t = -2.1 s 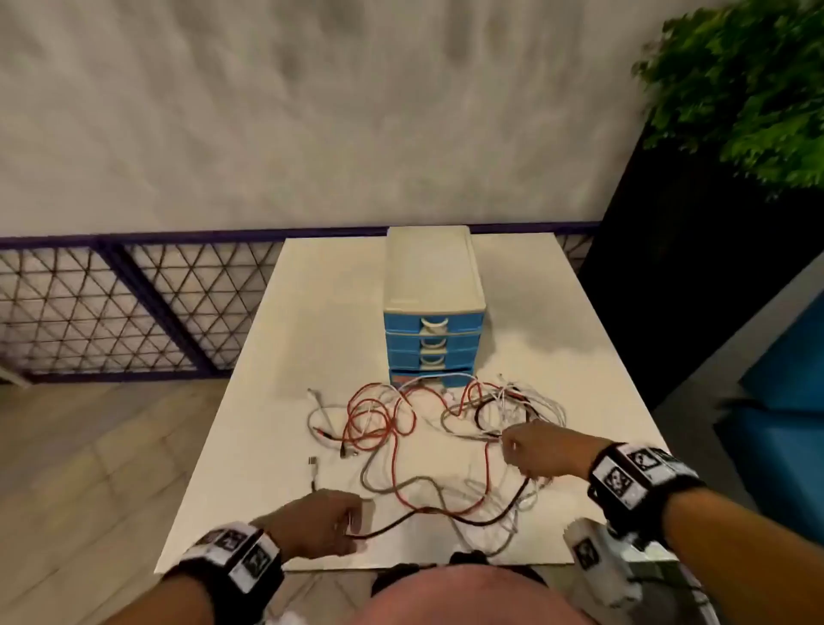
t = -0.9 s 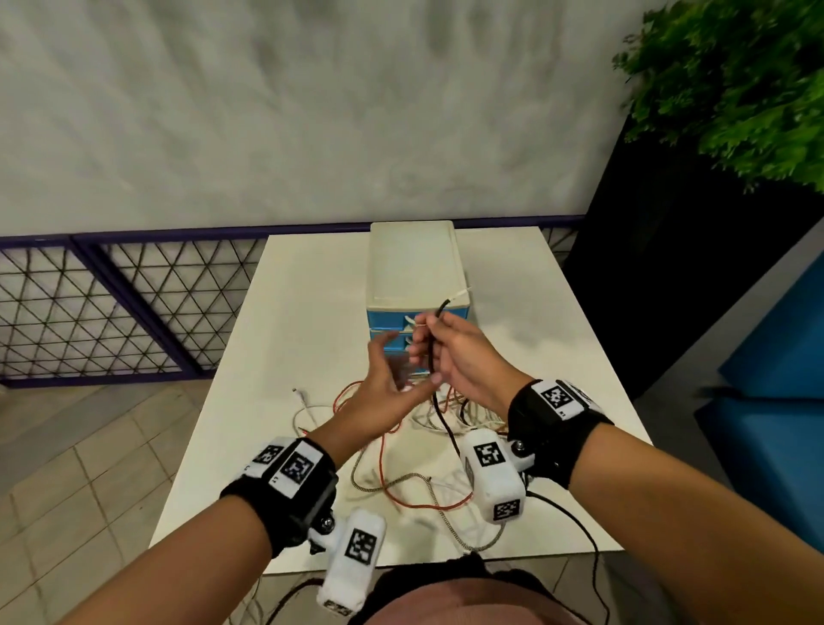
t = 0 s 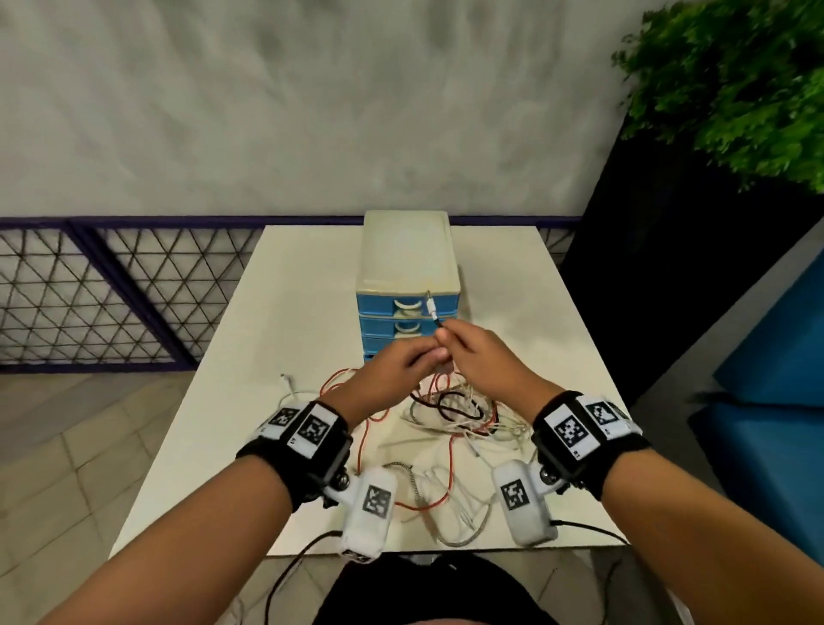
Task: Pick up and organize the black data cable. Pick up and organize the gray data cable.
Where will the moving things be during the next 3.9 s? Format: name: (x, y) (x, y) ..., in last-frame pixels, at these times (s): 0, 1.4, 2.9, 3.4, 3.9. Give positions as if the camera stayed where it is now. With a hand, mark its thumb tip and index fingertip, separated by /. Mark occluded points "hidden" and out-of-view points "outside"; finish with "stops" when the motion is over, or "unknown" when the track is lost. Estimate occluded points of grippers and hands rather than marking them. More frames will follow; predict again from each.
black data cable: (447, 406) (428, 416) (351, 341) (329, 358) (317, 349)
gray braided data cable: (431, 522) (431, 522) (431, 522) (392, 527) (364, 474)
left hand: (446, 352)/(452, 369) (411, 296)/(414, 295) (273, 349)/(253, 326) (333, 448)/(335, 460) (416, 374)/(412, 380)
right hand: (435, 333)/(438, 352) (445, 323)/(432, 331) (386, 298)/(380, 291) (399, 296)/(394, 314) (405, 325)/(384, 339)

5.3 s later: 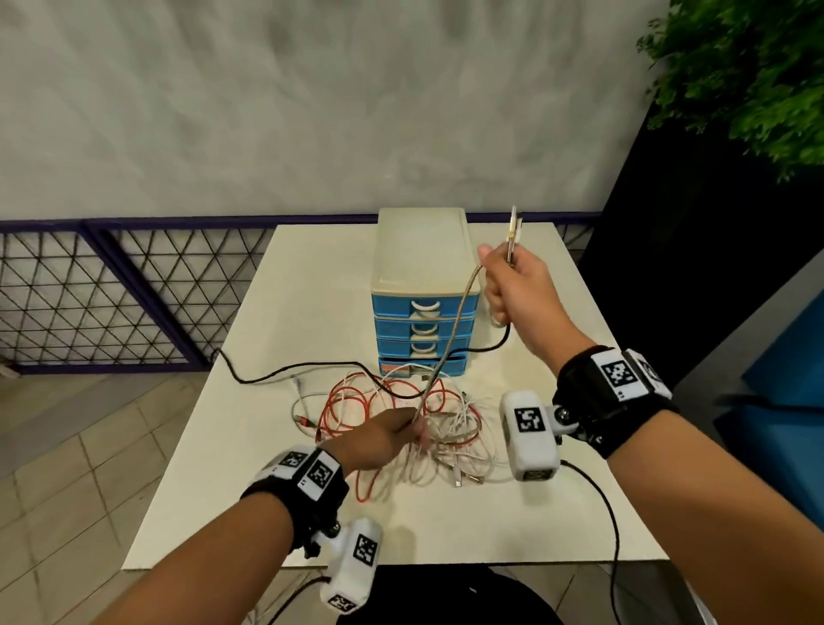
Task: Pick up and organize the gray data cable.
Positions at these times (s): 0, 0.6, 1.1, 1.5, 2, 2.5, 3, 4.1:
black data cable: (350, 365) (344, 366) (349, 369) (350, 372) (334, 363) (372, 378) (358, 378) (355, 379)
gray braided data cable: (440, 367) (432, 386) (437, 361) (403, 341) (425, 257) (409, 243) (402, 289) (357, 328)
left hand: (421, 424)/(425, 441) (442, 359)/(445, 377) (445, 392)/(449, 403) (439, 399)/(446, 423) (447, 323)/(452, 341) (419, 254)/(425, 287) (309, 283)/(304, 287) (309, 433)/(312, 432)
right hand: (481, 249)/(494, 268) (429, 338)/(433, 359) (441, 311)/(448, 315) (452, 303)/(460, 322) (441, 356)/(439, 355) (440, 385)/(448, 391) (520, 314)/(504, 334) (462, 322)/(451, 346)

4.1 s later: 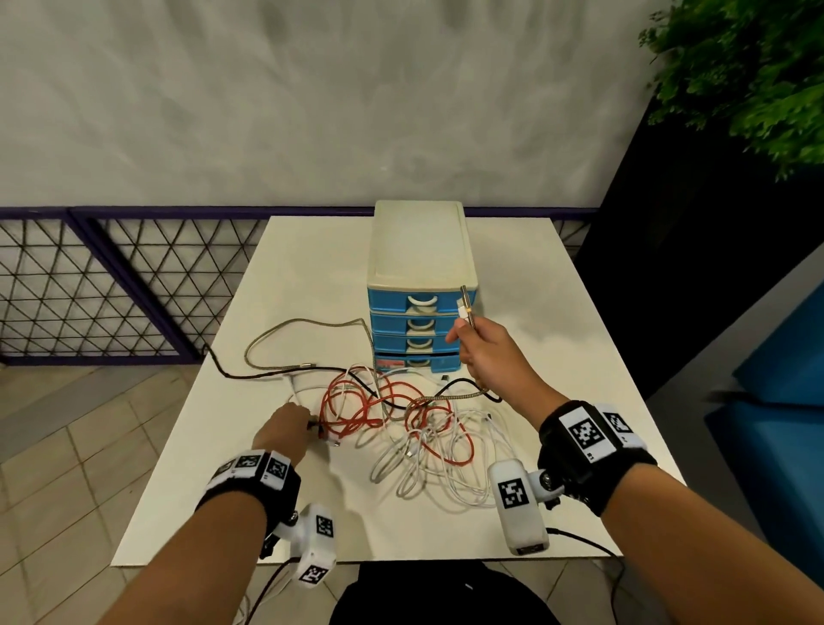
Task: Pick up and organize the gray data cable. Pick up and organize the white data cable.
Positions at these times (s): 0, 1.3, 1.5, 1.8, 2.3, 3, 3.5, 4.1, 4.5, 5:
black data cable: (350, 375) (345, 361) (302, 382) (368, 383) (310, 399) (253, 396) (255, 395) (423, 394) (372, 391) (372, 387)
gray braided data cable: (354, 323) (347, 333) (348, 330) (305, 335) (352, 329) (349, 322) (351, 324) (281, 333) (328, 323) (296, 327)
white data cable: (296, 393) (428, 339) (435, 371) (425, 362) (444, 311) (453, 304) (468, 341) (438, 262) (464, 270) (467, 208)
left hand: (302, 428)/(306, 427) (391, 379)/(392, 396) (395, 370)/(398, 385) (419, 307)/(418, 302) (402, 371)/(408, 397) (438, 337)/(444, 348) (423, 351)/(433, 360) (372, 284)/(386, 286) (441, 320)/(437, 322) (419, 230)/(433, 237)
right hand: (460, 317)/(449, 342) (509, 228)/(492, 241) (462, 254)/(457, 275) (418, 320)/(432, 343) (503, 232)/(498, 264) (455, 275)/(447, 290) (473, 274)/(476, 302) (484, 350)/(503, 369) (422, 338)/(435, 341) (455, 375)/(459, 380)

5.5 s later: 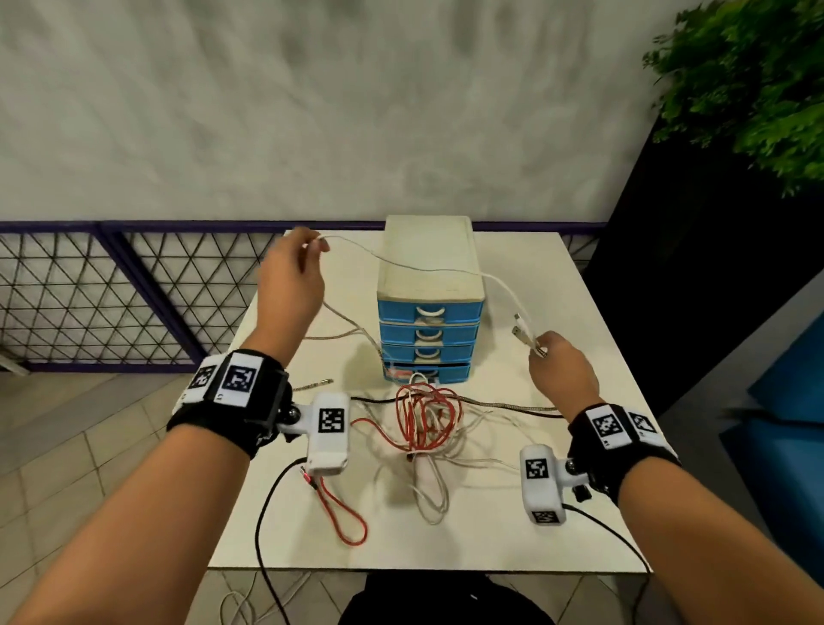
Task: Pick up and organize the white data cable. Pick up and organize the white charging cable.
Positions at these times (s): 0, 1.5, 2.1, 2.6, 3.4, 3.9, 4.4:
black data cable: (371, 401) (350, 405) (351, 406) (273, 401) (279, 405) (367, 406) (270, 403)
gray braided data cable: (350, 332) (354, 335) (351, 336) (347, 334) (343, 337) (318, 338) (337, 337)
white data cable: (418, 268) (354, 369) (352, 373) (349, 357) (351, 359) (337, 317) (348, 351)
white charging cable: (431, 470) (432, 467) (444, 452) (453, 398) (451, 340) (442, 285) (415, 309)
left hand: (314, 241)/(325, 248) (437, 451)/(419, 442) (456, 419)/(456, 433) (455, 339)/(460, 354) (502, 391)/(488, 395) (416, 273)/(446, 277) (456, 328)/(476, 330)
right hand: (540, 354)/(537, 346) (507, 293)/(493, 312) (457, 336)/(460, 364) (446, 310)/(448, 346) (487, 292)/(485, 313) (508, 283)/(501, 305) (481, 280)/(451, 291)

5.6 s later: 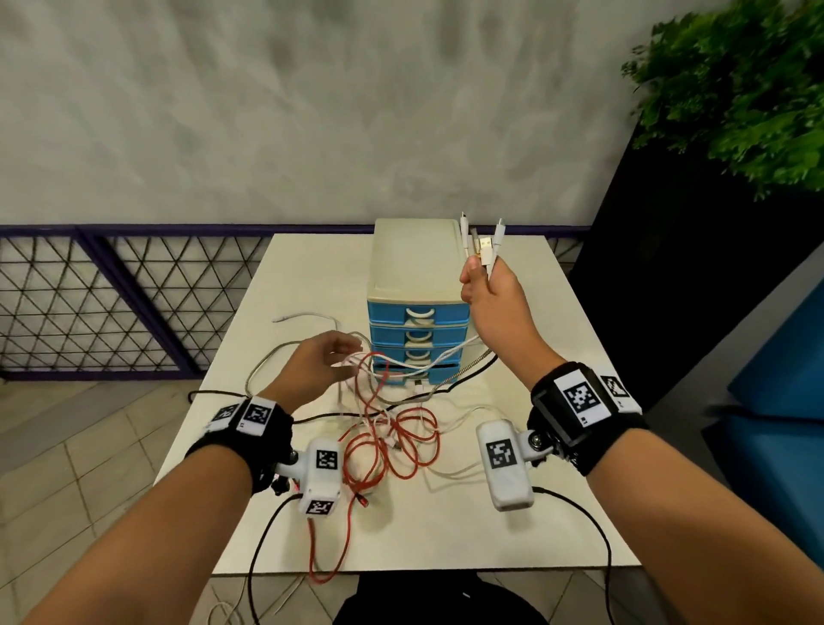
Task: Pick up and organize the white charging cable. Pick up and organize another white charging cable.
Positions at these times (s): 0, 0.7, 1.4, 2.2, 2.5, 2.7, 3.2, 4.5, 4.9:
gray braided data cable: (281, 345) (330, 341) (337, 340) (327, 344) (308, 387) (285, 346) (311, 388) (306, 344) (284, 349)
white data cable: (328, 320) (342, 362) (348, 365) (343, 363) (299, 318) (304, 316) (343, 374) (329, 321) (305, 318)
white charging cable: (412, 365) (415, 368) (421, 374) (410, 350) (412, 364) (418, 369) (413, 369) (420, 381) (410, 369)
white charging cable: (457, 457) (454, 452) (477, 455) (415, 301) (412, 307) (430, 313) (409, 319) (437, 343) (409, 292)
left hand: (354, 372)/(358, 350) (433, 432)/(433, 443) (448, 462)/(445, 458) (312, 280)/(329, 285) (386, 305)/(396, 317) (429, 338)/(424, 292) (378, 301)/(366, 321) (427, 344)/(418, 364) (399, 289)/(399, 319)
right hand: (472, 255)/(464, 281) (459, 265)/(448, 289) (474, 290)/(465, 314) (492, 289)/(501, 315) (450, 293)/(446, 305) (437, 290)/(430, 297) (452, 301)/(461, 323) (443, 297)/(441, 314) (459, 280)/(436, 284)

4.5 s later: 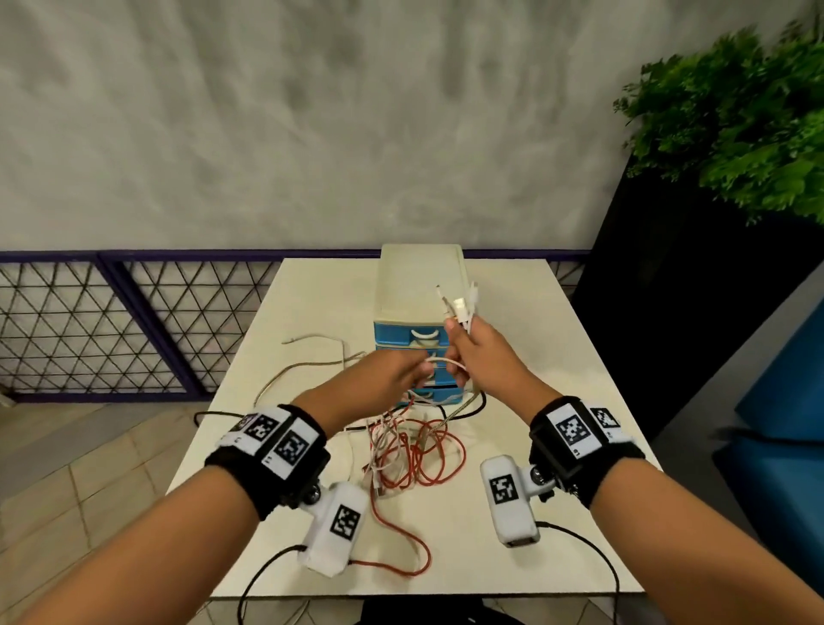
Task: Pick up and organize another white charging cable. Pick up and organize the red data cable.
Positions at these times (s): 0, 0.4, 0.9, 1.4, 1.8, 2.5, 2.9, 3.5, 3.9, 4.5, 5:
black data cable: (357, 429) (347, 429) (349, 429) (411, 409) (358, 427) (359, 427) (350, 431) (355, 430) (353, 431) (346, 430) (246, 426)
gray braided data cable: (315, 363) (294, 368) (297, 365) (332, 361) (328, 373) (321, 395) (317, 408) (309, 411) (310, 400) (312, 382) (314, 365)
white data cable: (337, 341) (315, 338) (320, 338) (349, 372) (353, 399) (350, 394) (351, 399) (352, 399) (350, 393) (310, 337) (343, 362)
white charging cable: (425, 399) (415, 389) (415, 386) (418, 383) (422, 369) (417, 367) (411, 377) (416, 375) (417, 419) (402, 421) (412, 419)
white charging cable: (440, 361) (414, 312) (394, 418) (405, 429) (403, 414) (404, 417) (411, 418) (422, 425) (418, 448) stops
left hand: (431, 364)/(422, 383) (404, 311)/(404, 340) (381, 349)/(385, 363) (390, 437)/(389, 434) (394, 351)/(387, 374) (388, 308)/(364, 341) (393, 348)/(358, 368) (378, 354)/(355, 379) (448, 348)/(433, 311) (422, 297)/(412, 268) (426, 314)/(465, 340)
right hand: (446, 318)/(445, 334) (461, 302)/(440, 306) (479, 304)/(462, 316) (476, 312)/(457, 327) (505, 289)/(486, 302) (453, 302)/(445, 320) (441, 322)/(433, 339) (470, 313)/(460, 330) (431, 301)/(421, 320) (409, 327)/(416, 346) (428, 293)/(421, 318)

